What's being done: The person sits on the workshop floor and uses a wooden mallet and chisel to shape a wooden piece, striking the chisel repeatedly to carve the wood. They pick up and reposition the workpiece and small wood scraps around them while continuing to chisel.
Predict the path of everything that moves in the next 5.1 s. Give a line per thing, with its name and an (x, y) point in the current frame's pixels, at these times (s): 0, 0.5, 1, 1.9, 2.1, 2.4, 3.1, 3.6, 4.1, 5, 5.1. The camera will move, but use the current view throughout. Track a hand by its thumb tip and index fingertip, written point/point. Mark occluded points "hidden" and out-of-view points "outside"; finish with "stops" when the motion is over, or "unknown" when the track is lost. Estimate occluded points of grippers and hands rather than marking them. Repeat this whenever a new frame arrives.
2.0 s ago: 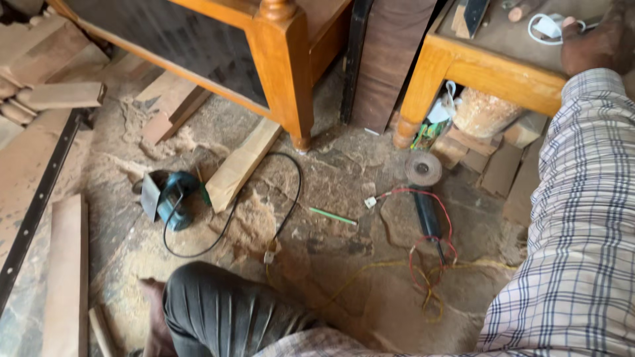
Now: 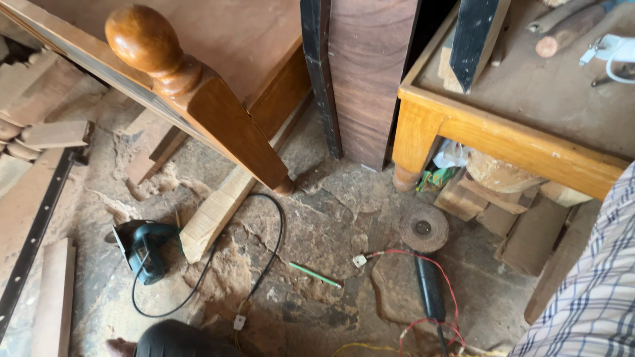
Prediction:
long dark sandpaper sheet: hidden hidden (553, 295) outside outside outside outside outside outside outside outside

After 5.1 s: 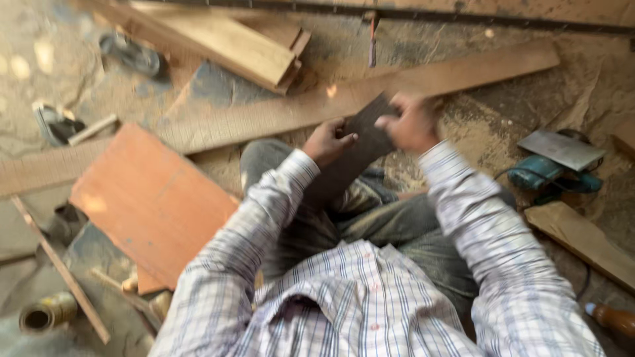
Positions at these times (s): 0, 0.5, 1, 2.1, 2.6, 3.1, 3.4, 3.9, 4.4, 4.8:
long dark sandpaper sheet: (355, 149) (346, 190) (271, 159) (360, 155) (511, 195) (528, 201) (415, 141) (312, 120) (298, 129) (304, 119)
small torn sandpaper piece: hidden hidden (429, 133) outside outside outside outside outside outside outside
left hand: (354, 138)/(351, 132) (362, 160)/(362, 159) (262, 142)/(262, 136) (353, 146)/(351, 140) (369, 159)/(371, 156) (364, 160)/(367, 157) (352, 130)/(351, 125) (297, 107)/(282, 88) (321, 111)/(318, 90) (351, 100)/(341, 88)
right hand: (379, 123)/(394, 114) (372, 155)/(377, 161) (439, 133)/(445, 125) (379, 185)/(375, 174) (510, 232)/(512, 227) (527, 236)/(530, 232) (429, 168)/(428, 162) (392, 60)/(403, 59) outside outside

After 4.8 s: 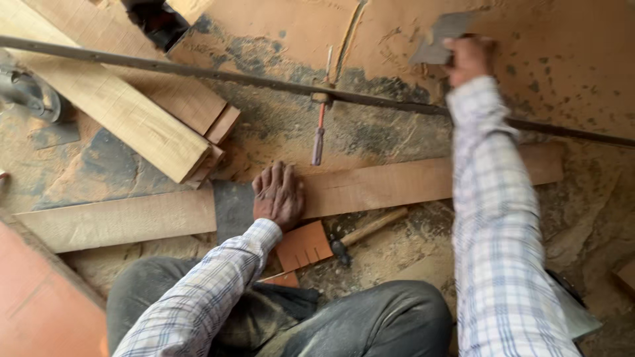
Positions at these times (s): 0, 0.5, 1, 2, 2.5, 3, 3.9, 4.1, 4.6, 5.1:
small torn sandpaper piece: (443, 38) (560, 86) hidden hidden outside (418, 28) (362, 3) (357, 53) (409, 75) (448, 67)
right hand: (455, 38)/(465, 34) (577, 66)/(584, 65) (575, 76)/(579, 79) (529, 8)/(524, 23) (476, 14)/(479, 23) (420, 38)/(443, 44) (376, 20)/(394, 35) (368, 51)/(388, 58) (412, 63)/(421, 50) (456, 60)/(482, 45)

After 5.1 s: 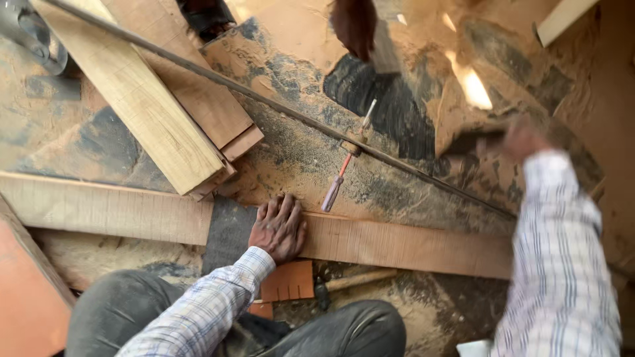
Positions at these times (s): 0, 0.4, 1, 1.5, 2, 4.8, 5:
long dark sandpaper sheet: (228, 234) (228, 237) (227, 237) (225, 234) (232, 229) (245, 230) (247, 229)
small torn sandpaper piece: (471, 142) (485, 67) (577, 117) (488, 107) (560, 175) hidden (547, 52)
left hand: (302, 225)/(296, 201) (300, 226)/(294, 204) (300, 228)/(294, 205) (296, 227)/(291, 206) (300, 223)/(294, 207) (311, 226)/(305, 205) (314, 224)/(309, 205)
right hand: (480, 137)/(507, 130) (507, 66)/(518, 66) (570, 124)/(577, 128) (483, 115)/(490, 118) (555, 155)/(562, 163) (471, 22)/(474, 34) (534, 60)/(533, 72)

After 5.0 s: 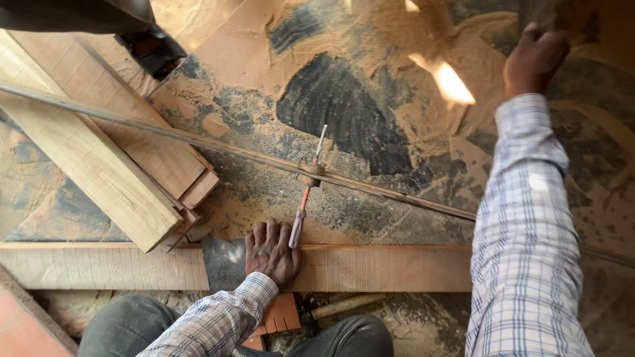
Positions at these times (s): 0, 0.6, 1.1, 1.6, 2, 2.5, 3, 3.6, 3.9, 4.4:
long dark sandpaper sheet: (225, 263) (226, 262) (226, 260) (228, 259) (230, 256) (239, 245) (256, 263) (260, 268) (176, 288) outside
small torn sandpaper piece: (541, 15) (559, 72) (528, 88) (497, 60) (438, 119) (498, 102) (479, 178) (479, 178) hidden hidden
left hand: (294, 248)/(288, 228) (296, 246)/(290, 227) (296, 245)/(290, 228) (297, 242)/(289, 226) (299, 239)/(291, 225) (305, 228)/(295, 213) (231, 227)/(231, 219) (237, 245)/(224, 230) (106, 310)/(108, 300) outside
right hand: (525, 27)/(526, 42) (535, 76)/(536, 85) (504, 96)/(499, 102) (467, 73)/(479, 85) (450, 129)/(473, 121) (494, 114)/(500, 111) (353, 301)/(365, 279) (313, 344)/(324, 333) (293, 331)/(300, 320) (270, 349)/(277, 334)

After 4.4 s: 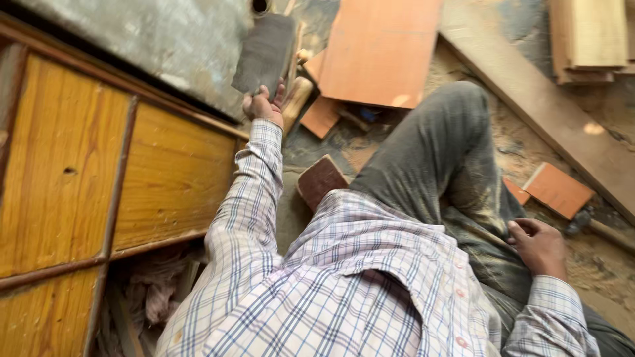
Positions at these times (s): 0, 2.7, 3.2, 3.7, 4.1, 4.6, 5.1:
long dark sandpaper sheet: (264, 55) (266, 78) stops
short wooden block: hidden (144, 310) (151, 302) (181, 267) (219, 255) (524, 117) (474, 159)
small orange laminate piece: (515, 191) hidden hidden hidden (493, 199) (553, 182) (504, 177)
left hand: (269, 84)/(264, 86) (107, 286)/(88, 276) (121, 285)/(134, 291) (220, 278)/(217, 285) (229, 276)/(244, 280) (455, 142)/(467, 116) (460, 153)/(476, 144)

